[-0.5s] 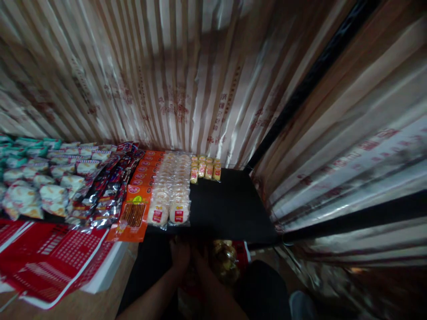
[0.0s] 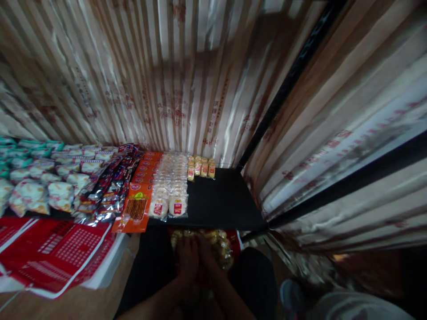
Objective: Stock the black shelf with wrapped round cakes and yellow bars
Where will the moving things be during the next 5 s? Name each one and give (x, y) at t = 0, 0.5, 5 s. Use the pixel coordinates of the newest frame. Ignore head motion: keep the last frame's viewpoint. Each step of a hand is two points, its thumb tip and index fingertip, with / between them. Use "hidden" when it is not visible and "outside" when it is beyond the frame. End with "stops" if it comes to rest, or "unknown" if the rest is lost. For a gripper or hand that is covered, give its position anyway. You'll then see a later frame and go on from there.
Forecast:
yellow wrapped bar with red label: hidden (204, 238) (198, 174)

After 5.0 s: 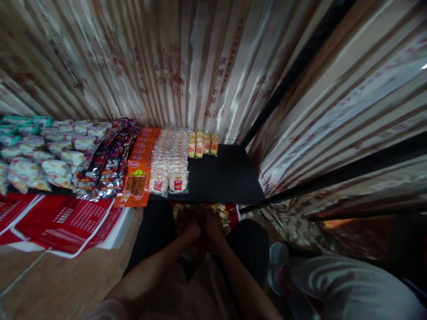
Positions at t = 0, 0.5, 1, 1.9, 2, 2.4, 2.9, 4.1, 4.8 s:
yellow wrapped bar with red label: hidden hidden (210, 214) (211, 200) (212, 197) (216, 183) (214, 161) (208, 148) (209, 149)
left hand: (200, 224)/(203, 218) (202, 226)/(208, 216) (205, 223)/(211, 213) (206, 199)/(214, 195) (207, 196)/(216, 193) (213, 181)/(220, 175) (211, 162)/(210, 156) stops

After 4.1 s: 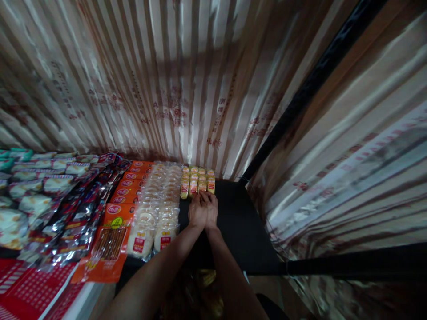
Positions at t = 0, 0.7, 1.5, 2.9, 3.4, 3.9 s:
left hand: (201, 202)/(201, 194) (204, 204)/(201, 196) (214, 237)/(217, 228) unknown
right hand: (202, 202)/(199, 193) (212, 199)/(213, 189) (220, 229)/(218, 218) (179, 256)/(182, 248) (180, 277)/(177, 270) (182, 315)/(179, 292)

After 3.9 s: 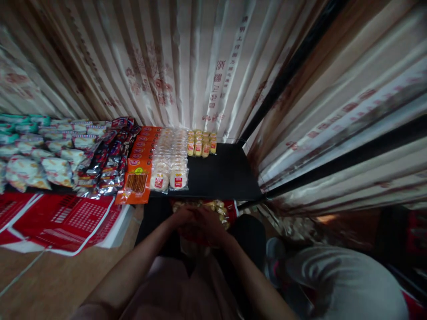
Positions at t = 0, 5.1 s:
left hand: (194, 217)/(199, 217) (182, 223)/(185, 219)

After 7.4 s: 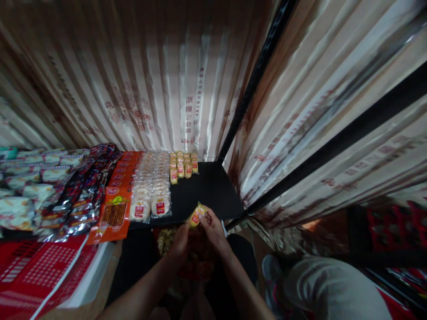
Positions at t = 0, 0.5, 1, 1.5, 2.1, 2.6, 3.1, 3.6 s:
yellow wrapped bar with red label: (197, 216) (193, 202) (189, 187) (183, 175) stops
left hand: (189, 221)/(194, 224) (192, 208)/(193, 206) (188, 195)/(189, 191) unknown
right hand: (200, 214)/(199, 206) (194, 202)/(196, 198) (191, 190)/(193, 186) (186, 178)/(187, 177) (184, 179)/(184, 177) stops

